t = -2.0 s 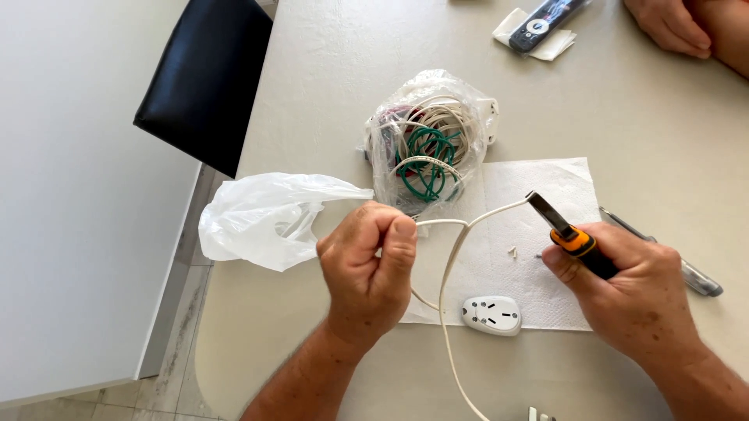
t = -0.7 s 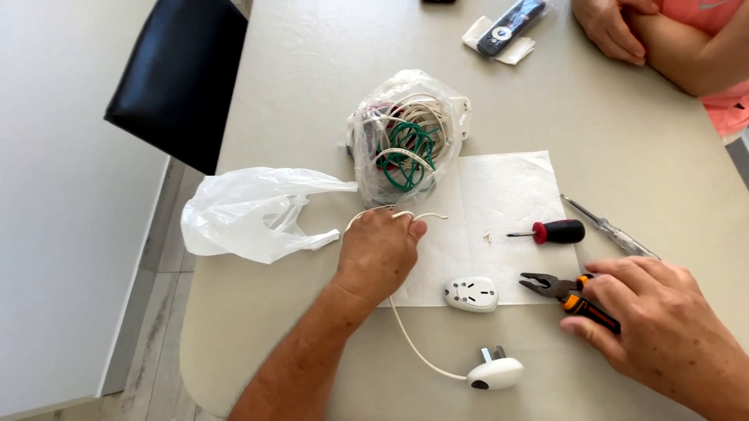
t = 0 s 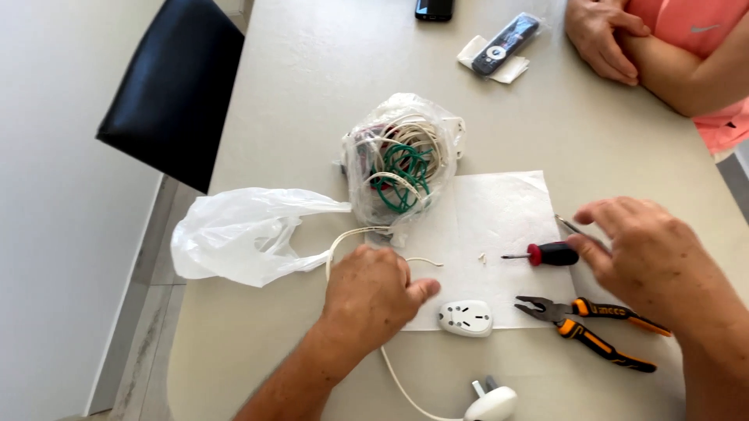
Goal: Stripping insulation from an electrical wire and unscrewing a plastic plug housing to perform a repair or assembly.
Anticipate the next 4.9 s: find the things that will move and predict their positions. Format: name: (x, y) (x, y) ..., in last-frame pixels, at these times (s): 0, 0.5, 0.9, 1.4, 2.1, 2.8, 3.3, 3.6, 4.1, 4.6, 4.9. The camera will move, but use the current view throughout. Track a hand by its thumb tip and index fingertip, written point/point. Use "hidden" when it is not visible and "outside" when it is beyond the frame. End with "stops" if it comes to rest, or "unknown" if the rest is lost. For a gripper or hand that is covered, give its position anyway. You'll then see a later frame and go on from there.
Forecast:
white electrical cord with plug: (385, 355) (397, 371) stops
white plastic socket housing: (466, 318) (472, 317) (445, 265) (442, 259) (443, 260) (446, 260) (442, 263) (439, 264) stops
clear-handled tester screwdriver: (570, 227) (601, 245) (575, 238) (531, 281) (526, 280) (521, 271) (510, 272) (507, 273) (501, 275) (513, 273) (512, 275)
left hand: (437, 282)/(397, 298) (460, 332)/(449, 317) (473, 291)/(447, 266) (470, 284)/(466, 241) (469, 281)/(465, 243) (435, 240)/(458, 236) (436, 248)/(454, 245) (432, 247)/(451, 252) (428, 244)/(448, 256) (420, 242)/(459, 255) (421, 242)/(458, 255)
right hand: (571, 243)/(581, 223) (613, 256)/(619, 266) (578, 245)/(581, 229) (534, 292)/(552, 275) (526, 286)/(541, 277) (528, 276)/(534, 271) (520, 279)/(516, 279) (505, 284)/(515, 274) (500, 290)/(515, 273) (521, 280)/(522, 270) (519, 281)/(523, 275)

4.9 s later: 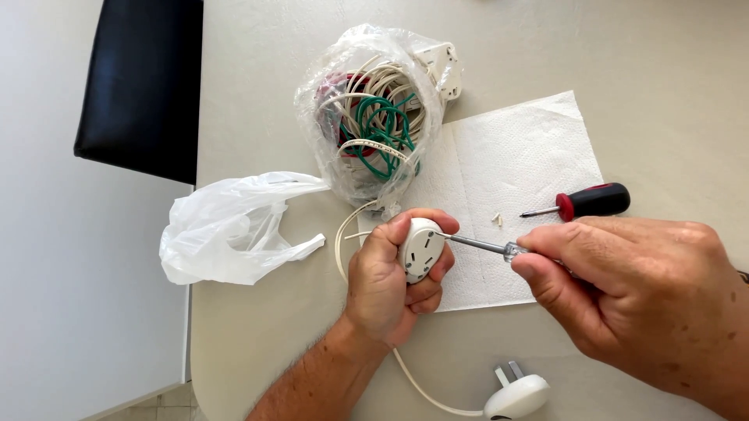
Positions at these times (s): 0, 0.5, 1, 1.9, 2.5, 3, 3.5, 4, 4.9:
clear-handled tester screwdriver: (515, 251) (510, 252) (508, 251) (507, 251) (491, 244) (505, 244) (508, 240) (506, 241) (500, 242)
left hand: (405, 217)/(453, 227) (406, 221)/(451, 224) (408, 221)/(450, 224) (419, 227)/(447, 227) (410, 218)/(438, 226) (416, 223)/(442, 228) (411, 224)/(440, 227) (412, 222)/(443, 230) (407, 219)/(441, 227)
right hand: (523, 260)/(531, 249) (519, 261)/(527, 250) (519, 261)/(524, 251) (506, 263)/(524, 255) (495, 252)/(497, 225) (506, 251)/(546, 255) (497, 252)/(513, 236) (512, 248)/(510, 230) (498, 246)/(503, 231)

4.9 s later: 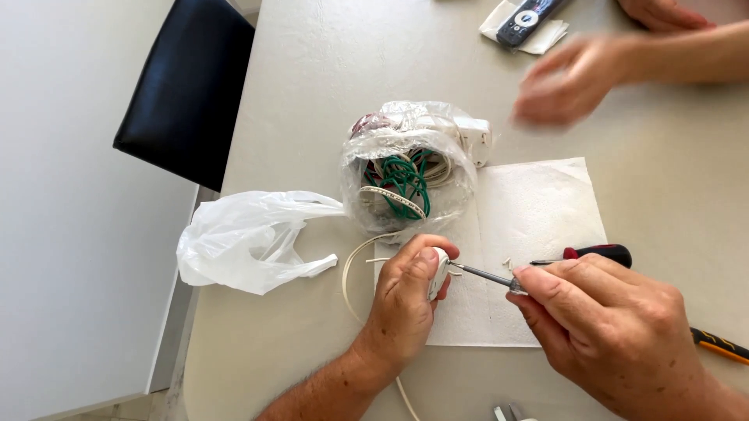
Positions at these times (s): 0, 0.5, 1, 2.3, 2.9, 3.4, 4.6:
white plastic socket housing: (438, 272) (438, 276) (435, 286) (474, 323) (455, 290) (430, 276) (425, 276)
clear-handled tester screwdriver: (517, 285) (523, 283) (518, 286) (524, 315) (597, 210) (525, 297) (514, 315)
small metal screw: (451, 262) (456, 268) (452, 264) hidden hidden (569, 216) (569, 216)
left hand: (430, 252)/(459, 264) (437, 254)/(464, 263) (436, 258)/(457, 260) (483, 282)/(505, 279) (458, 258)/(476, 271) (424, 244)/(459, 254) (421, 250)/(442, 261)
right hand: (514, 288)/(521, 275) (511, 279)/(526, 268) (512, 287)/(518, 275) (500, 294)/(504, 308) (581, 215)/(577, 226) (532, 318)/(525, 287) (506, 332)/(500, 300)

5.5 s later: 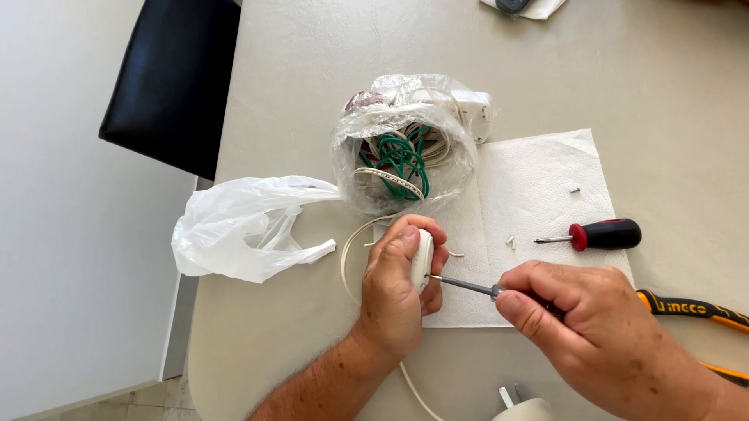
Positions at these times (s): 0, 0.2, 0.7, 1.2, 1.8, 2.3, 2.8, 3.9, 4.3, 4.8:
left hand: (413, 233)/(439, 242) (413, 233)/(439, 243) (417, 237)/(442, 245) (412, 234)/(437, 245) (413, 233)/(437, 244) (416, 235)/(441, 248) (414, 236)/(437, 244) (423, 237)/(451, 251) (426, 240)/(448, 250) (422, 239)/(442, 253)
right hand: (503, 299)/(508, 317) (504, 294)/(509, 322) (506, 301)/(506, 314) (497, 309)/(499, 282) (489, 319)/(509, 281) (500, 298)/(507, 278) (509, 309)/(503, 295) (513, 311)/(508, 306) (514, 311)/(508, 308) (503, 313)/(503, 288)

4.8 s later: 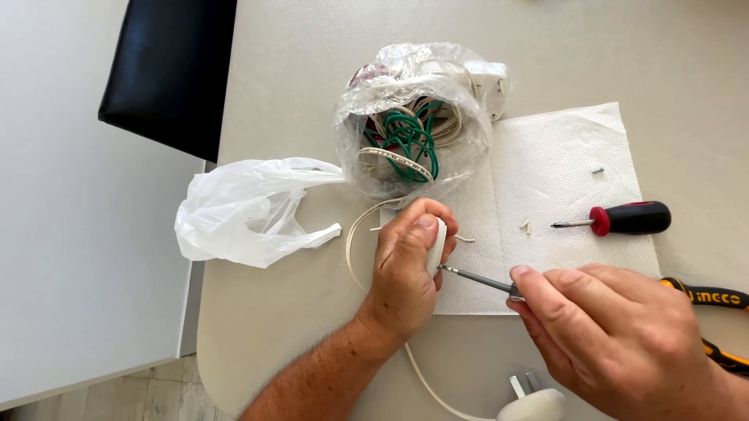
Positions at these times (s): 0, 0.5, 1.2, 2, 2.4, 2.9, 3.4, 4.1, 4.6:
white plastic socket housing: (437, 247) (437, 247) (437, 248) (441, 251) (443, 250) (473, 263) (484, 271) (463, 253) (439, 245)
clear-handled tester screwdriver: (516, 291) (520, 289) (522, 288) (528, 287) (530, 276) (512, 295) (525, 301) (641, 161) (555, 270)
small metal screw: (441, 267) (442, 267) (443, 268) (446, 271) (447, 267) (483, 278) hidden hidden (602, 173)
left hand: (431, 223)/(452, 238) (431, 222)/(457, 234) (433, 223)/(457, 236) (438, 227)/(461, 240) (437, 222)/(466, 237) (467, 227)/(491, 242) (481, 235)/(503, 251) (459, 220)/(498, 226) (428, 213)/(474, 224)
right hand: (517, 303)/(518, 276) (524, 300)/(515, 287) (522, 301)/(517, 286) (520, 290)/(524, 277) (534, 265)/(528, 270) (501, 282)/(493, 272) (522, 299)/(506, 294) (609, 178)/(609, 182) (567, 290)/(561, 264)

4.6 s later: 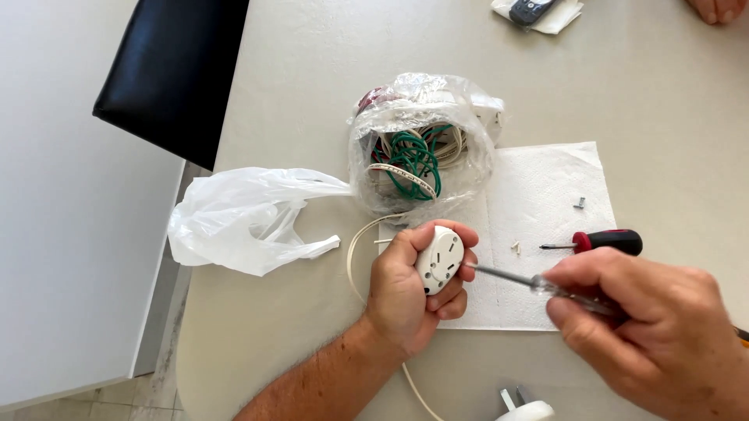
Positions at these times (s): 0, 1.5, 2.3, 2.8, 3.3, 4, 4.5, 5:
clear-handled tester screwdriver: (548, 287) (525, 301) (514, 302) (517, 300) (512, 296) (513, 298) (513, 293) (515, 292)
left hand: (430, 229)/(473, 241) (440, 242)/(460, 245) (437, 241)/(460, 249) (431, 237)/(458, 247) (428, 234)/(458, 247) stops
right hand: (559, 305)/(553, 281) (534, 314)/(534, 299) (506, 314)/(530, 307) (520, 305)/(519, 283) (510, 304)/(525, 290) (505, 306)/(531, 295) (521, 289)/(519, 289) (508, 297)/(519, 282)

